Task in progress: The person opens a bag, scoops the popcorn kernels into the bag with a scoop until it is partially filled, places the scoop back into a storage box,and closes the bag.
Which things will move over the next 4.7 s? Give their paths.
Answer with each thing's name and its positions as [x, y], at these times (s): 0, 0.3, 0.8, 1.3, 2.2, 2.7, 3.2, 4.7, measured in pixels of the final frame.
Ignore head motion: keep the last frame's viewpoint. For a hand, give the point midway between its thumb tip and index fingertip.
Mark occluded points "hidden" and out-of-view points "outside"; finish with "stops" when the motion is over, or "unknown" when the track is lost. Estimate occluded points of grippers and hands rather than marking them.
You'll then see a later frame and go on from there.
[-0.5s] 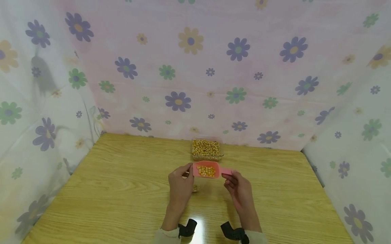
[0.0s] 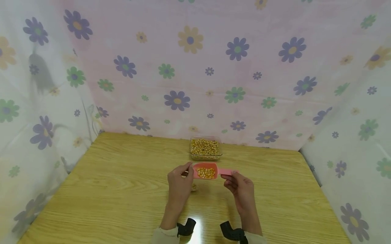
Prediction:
pink plastic scoop: [209, 171] [208, 171] [209, 170] [210, 169] [211, 170] [210, 170] [213, 169] [217, 148]
right hand: [225, 171] [224, 170] [225, 169] [225, 170] [225, 170] [223, 170] [226, 170] [223, 146]

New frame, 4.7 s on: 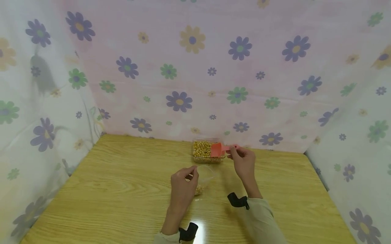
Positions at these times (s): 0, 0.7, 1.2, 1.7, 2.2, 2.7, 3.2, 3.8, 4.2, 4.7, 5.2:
pink plastic scoop: [220, 150] [218, 150] [218, 151] [217, 149] [213, 149] [212, 151] [216, 161] [219, 172] [217, 174] stops
right hand: [226, 147] [225, 149] [228, 152] [229, 154] [227, 154] [224, 157] [231, 166] [235, 175] [235, 175] [233, 173] [229, 174]

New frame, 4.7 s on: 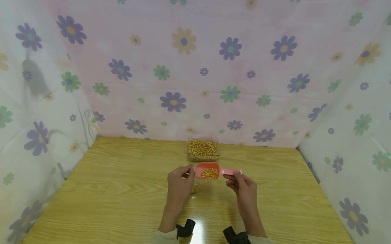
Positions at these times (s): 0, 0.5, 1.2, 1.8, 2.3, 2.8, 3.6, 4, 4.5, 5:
pink plastic scoop: [211, 171] [209, 171] [207, 171] [208, 172] [209, 173] [210, 171] [224, 154] [224, 148] [218, 149] [210, 150]
right hand: [227, 170] [224, 171] [220, 171] [218, 172] [218, 173] [221, 173] [229, 156] [227, 148] [224, 147] [219, 148]

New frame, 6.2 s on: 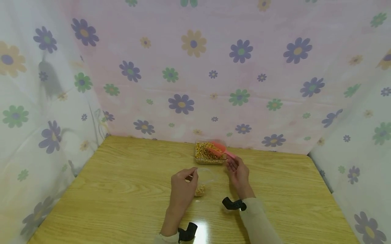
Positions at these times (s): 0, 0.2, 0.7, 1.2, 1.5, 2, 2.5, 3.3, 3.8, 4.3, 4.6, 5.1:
pink plastic scoop: [219, 150] [219, 149] [219, 149] [217, 152] [213, 157] [214, 168] [214, 175] stops
right hand: [230, 155] [231, 155] [232, 156] [231, 160] [229, 165] [231, 175] [231, 180] [231, 180] [231, 177] [230, 175] stops

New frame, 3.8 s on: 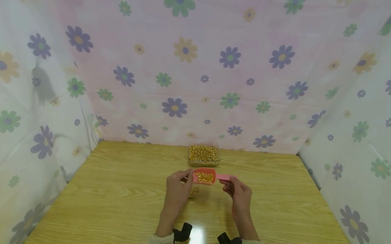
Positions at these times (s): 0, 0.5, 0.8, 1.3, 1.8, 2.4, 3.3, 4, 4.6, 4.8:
pink plastic scoop: [208, 177] [207, 176] [207, 176] [206, 176] [207, 177] [210, 177] [220, 167] [222, 149] [217, 150] [215, 152]
right hand: [224, 177] [223, 175] [223, 176] [221, 176] [220, 177] [219, 177] [231, 169] [228, 151] [221, 149] [221, 149]

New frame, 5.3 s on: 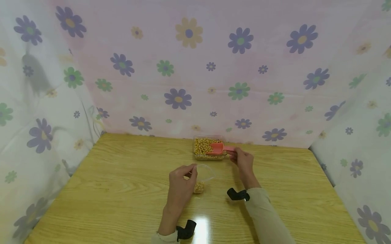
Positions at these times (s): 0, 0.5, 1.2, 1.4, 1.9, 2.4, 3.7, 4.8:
pink plastic scoop: [219, 148] [219, 146] [217, 148] [216, 150] [214, 161] [214, 169] [215, 172] [217, 172]
right hand: [229, 148] [232, 150] [232, 151] [232, 153] [230, 163] [230, 171] [232, 170] [227, 172]

